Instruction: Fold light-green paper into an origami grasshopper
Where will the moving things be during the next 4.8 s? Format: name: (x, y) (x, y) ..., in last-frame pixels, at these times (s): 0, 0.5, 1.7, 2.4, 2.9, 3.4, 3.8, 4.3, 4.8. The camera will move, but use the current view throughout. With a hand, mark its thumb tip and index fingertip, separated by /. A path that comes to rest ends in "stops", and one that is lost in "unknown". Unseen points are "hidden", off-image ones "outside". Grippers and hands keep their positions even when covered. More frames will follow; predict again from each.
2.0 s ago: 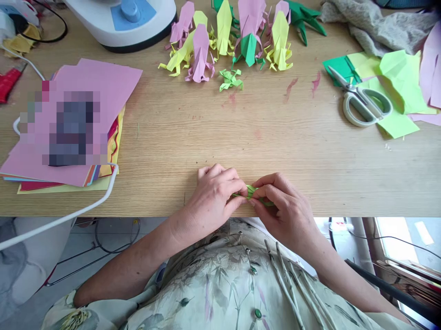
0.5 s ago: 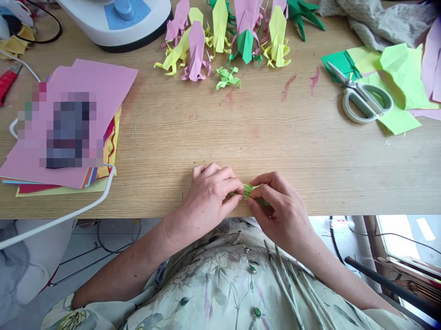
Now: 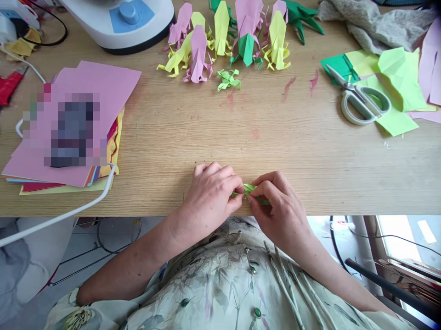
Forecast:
left hand: (238, 193)/(238, 197) (240, 192)/(237, 197) (226, 186)/(224, 190) (227, 188)/(221, 189) (225, 186)/(218, 187) (216, 182)/(217, 182) (219, 184)/(218, 184) (239, 189)/(232, 181) (238, 185)/(235, 187)
right hand: (255, 196)/(253, 202) (257, 195)/(253, 197) (258, 200)/(240, 197) (259, 203)/(244, 195) (260, 204)/(241, 195) (261, 204)/(242, 197) (261, 204)/(240, 197) stops

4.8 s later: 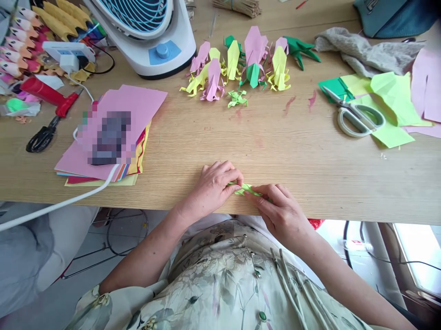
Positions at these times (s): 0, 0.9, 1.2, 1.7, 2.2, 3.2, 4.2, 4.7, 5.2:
light-green folded origami paper: (249, 190) (252, 192) (255, 193) (255, 194) (255, 196) (241, 187) (247, 208) stops
left hand: (242, 186)/(239, 188) (250, 227)/(251, 188) (252, 231)/(250, 187) (253, 234)/(254, 189) (255, 238)/(254, 187) (254, 201)/(244, 194) (262, 210)/(239, 208) (259, 200)/(233, 204) (255, 194)/(232, 195)
right hand: (261, 204)/(242, 195) (258, 205)/(244, 198) (277, 205)/(263, 192) (271, 203)/(259, 190) (261, 208)/(255, 192) (245, 205)/(253, 201) (241, 221)/(247, 222) (239, 217)/(246, 223) (239, 218)/(249, 226)

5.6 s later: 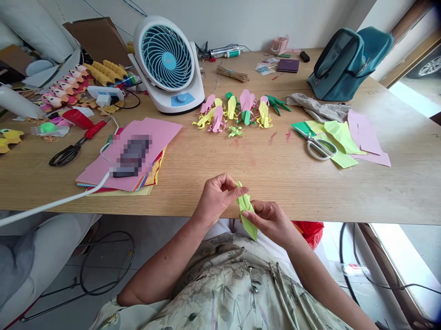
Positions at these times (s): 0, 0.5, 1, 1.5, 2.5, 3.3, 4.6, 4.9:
light-green folded origami paper: (247, 209) (248, 211) (249, 205) (246, 199) (250, 194) (250, 189) (239, 178) (237, 183)
left hand: (254, 190)/(233, 194) (250, 176)/(233, 188) (256, 200)/(243, 205) (255, 201)/(242, 202) (262, 192)/(248, 197) (261, 190)/(247, 196) (246, 174)/(234, 183) (245, 178)/(232, 185)
right hand: (242, 214)/(254, 224) (243, 214)/(255, 224) (244, 211)/(250, 219) (246, 207)/(249, 218) (240, 207)/(246, 212) (240, 209)/(245, 213) (240, 210)/(244, 219) (241, 215)/(240, 219)

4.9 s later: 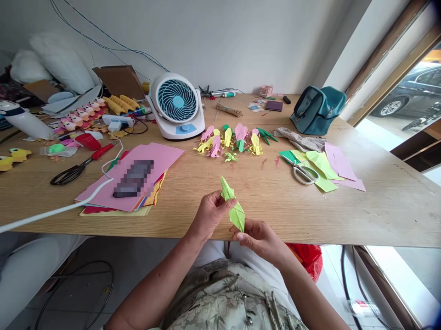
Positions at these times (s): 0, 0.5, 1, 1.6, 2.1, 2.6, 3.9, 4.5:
light-green folded origami paper: (233, 204) (225, 198) (243, 219) (243, 212) (242, 212) (240, 220) (247, 221) (253, 212)
left hand: (239, 200)/(228, 206) (230, 193)/(219, 201) (254, 219)/(234, 223) (246, 211)/(241, 217) (246, 216)/(239, 220) (241, 221)/(231, 227) (241, 224)/(235, 236) (243, 225)/(236, 235)
right hand: (236, 235)/(236, 240) (238, 236)/(232, 250) (247, 213)/(250, 216) (247, 207)/(249, 210) (243, 215)/(249, 219) (245, 220)/(248, 225) (243, 222)/(247, 225) (252, 209)/(253, 214)

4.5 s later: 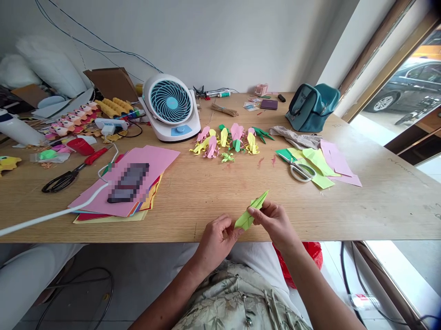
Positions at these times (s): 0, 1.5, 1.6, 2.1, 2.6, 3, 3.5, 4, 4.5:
light-green folded origami paper: (250, 213) (235, 188) (234, 188) (234, 191) (238, 178) (237, 181) (230, 173) (235, 176) (235, 176)
left hand: (241, 226)/(235, 236) (239, 175)/(233, 180) (238, 173)/(231, 179) (228, 165)/(228, 173) (239, 177)/(239, 183) (239, 182)/(242, 182) (234, 174)/(232, 176) (239, 176)/(237, 179) (238, 176)/(239, 178)
right hand: (249, 210)/(250, 214) (232, 187)/(239, 192) (231, 187)/(239, 193) (230, 190)/(238, 195) (239, 176)/(241, 182) (238, 177)/(235, 177) (236, 175)/(234, 176) (237, 174)/(239, 177) (238, 173)/(239, 176)

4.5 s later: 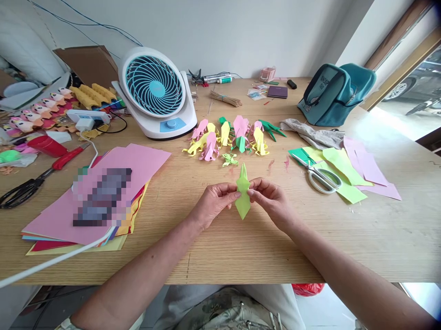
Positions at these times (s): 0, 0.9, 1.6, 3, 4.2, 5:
left hand: (247, 194)/(246, 194) (247, 194)/(242, 194) (242, 189)/(248, 197) (252, 200)/(248, 205) (247, 194)/(249, 204) (250, 206)/(249, 210)
right hand: (247, 191)/(247, 192) (247, 192)/(247, 191) (246, 193)/(248, 194) (248, 190)/(257, 189) (247, 197)/(247, 197) (251, 202)/(249, 202)

